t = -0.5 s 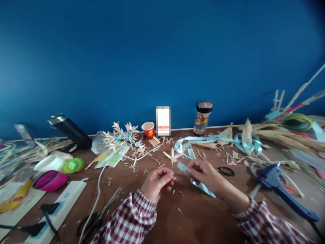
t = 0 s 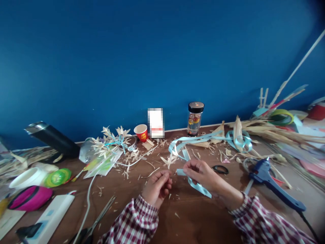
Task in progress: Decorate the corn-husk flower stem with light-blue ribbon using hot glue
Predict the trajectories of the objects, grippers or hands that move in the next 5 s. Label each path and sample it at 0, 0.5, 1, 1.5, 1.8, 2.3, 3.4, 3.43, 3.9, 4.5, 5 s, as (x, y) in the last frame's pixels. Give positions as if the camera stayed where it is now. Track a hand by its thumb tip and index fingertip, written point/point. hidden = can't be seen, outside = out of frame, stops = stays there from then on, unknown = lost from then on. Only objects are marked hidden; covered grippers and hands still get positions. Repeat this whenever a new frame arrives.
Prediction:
short light-blue ribbon strip: (194, 185) (191, 185) (189, 184) (187, 187) stops
corn-husk flower on thin stem: (169, 167) (171, 167) (172, 171) stops
left hand: (170, 173)/(170, 173) (174, 172)/(171, 173) (175, 176)/(172, 171) (175, 178)/(174, 172) (174, 178)/(174, 173) (175, 178)/(174, 172) (176, 178)/(176, 172) (176, 178)/(176, 172) (177, 178)/(175, 172) stops
right hand: (182, 169)/(186, 173) (181, 168)/(185, 174) (180, 169)/(181, 174) (178, 170)/(179, 176) (178, 170)/(179, 176) (178, 170)/(178, 175) (177, 171)/(178, 176) (177, 170)/(178, 176) (177, 170)/(177, 176) (177, 170)/(179, 177) (177, 170)/(179, 171)

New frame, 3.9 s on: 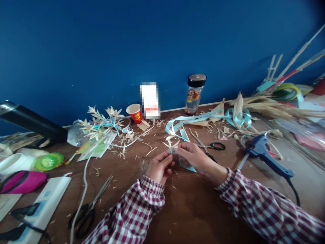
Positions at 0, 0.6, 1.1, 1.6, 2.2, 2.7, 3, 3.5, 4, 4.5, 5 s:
short light-blue ribbon strip: (183, 163) (183, 164) (183, 164) (183, 163) (183, 164) (183, 165) (184, 165) (183, 169) (183, 168) (187, 174) (190, 174)
left hand: (174, 156)/(173, 151) (175, 156)/(173, 150) (176, 157)/(174, 151) (174, 157)/(172, 152) (174, 159)/(172, 152) (172, 162)/(175, 151) (173, 159)/(169, 148) (172, 155)/(171, 154) (172, 156)/(171, 156) stops
right hand: (175, 148)/(175, 154) (174, 148)/(177, 154) (174, 148)/(176, 150) (175, 148)/(177, 149) (175, 148)/(177, 149) (175, 149)/(180, 150) (176, 146)/(179, 148) (174, 150)/(178, 152) (173, 150)/(177, 152) (172, 156)/(173, 158) (174, 150)/(175, 157)

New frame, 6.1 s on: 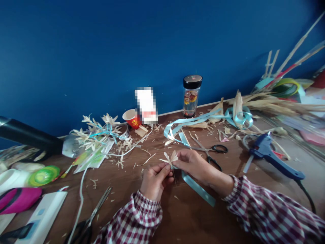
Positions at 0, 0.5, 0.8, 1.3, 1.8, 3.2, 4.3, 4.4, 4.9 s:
short light-blue ribbon strip: (193, 184) (193, 185) (192, 185) (188, 186) (188, 186) (188, 189) stops
right hand: (172, 162)/(174, 166) (172, 164)/(175, 166) (172, 163)/(171, 161) (171, 170)/(171, 160) (172, 171)/(171, 160) (171, 170)/(176, 160) (171, 171)/(172, 163) stops

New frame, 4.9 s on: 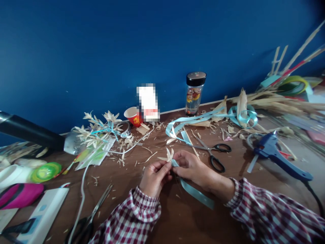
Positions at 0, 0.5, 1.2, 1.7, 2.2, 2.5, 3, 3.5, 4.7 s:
short light-blue ribbon strip: (191, 190) (189, 186) (189, 186) (189, 185) (189, 184) (189, 181) (191, 175) (197, 168) (183, 158)
right hand: (173, 170)/(174, 160) (172, 161)/(175, 164) (173, 162)/(176, 165) (174, 162)/(176, 165) (173, 163)/(177, 167) (173, 164)/(174, 167) (178, 161)/(184, 171) (188, 163)/(191, 169) (196, 152)/(197, 153)

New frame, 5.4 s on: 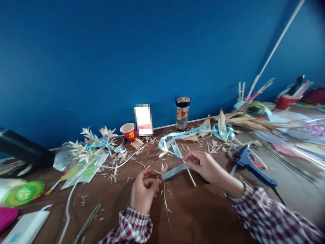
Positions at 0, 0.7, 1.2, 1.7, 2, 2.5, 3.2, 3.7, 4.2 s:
short light-blue ribbon strip: (176, 170) (182, 177) stops
blue hot glue gun: (248, 162) (248, 162) (246, 161) (264, 154) (291, 152) (258, 161) (212, 175) (200, 172) (201, 175)
left hand: (161, 178)/(153, 172) (164, 187)/(162, 195) (166, 188)/(162, 198) (162, 188)/(160, 197) (161, 188)/(159, 196) (162, 189)/(160, 198) (168, 204)/(168, 186) (171, 207)/(168, 192) (171, 211)/(172, 195)
right hand: (187, 162)/(186, 162) (209, 168)/(206, 168) (254, 172)/(256, 166) (268, 167)/(273, 162) (290, 163)/(290, 161) unknown

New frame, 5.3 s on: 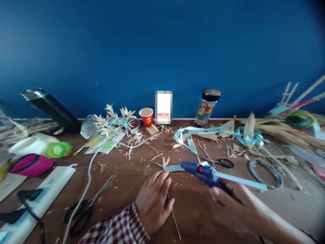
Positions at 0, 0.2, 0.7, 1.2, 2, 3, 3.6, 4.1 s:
blue hot glue gun: (203, 174) (195, 171) (186, 172) (185, 170) (187, 171) (187, 174) (185, 171) (186, 169)
right hand: (213, 189)/(207, 179) (202, 184)/(196, 179) (194, 181)/(196, 192) (193, 178)/(196, 191) (196, 180)/(195, 182) (195, 183)/(193, 180) (194, 180)/(192, 179) (194, 178)/(193, 181)

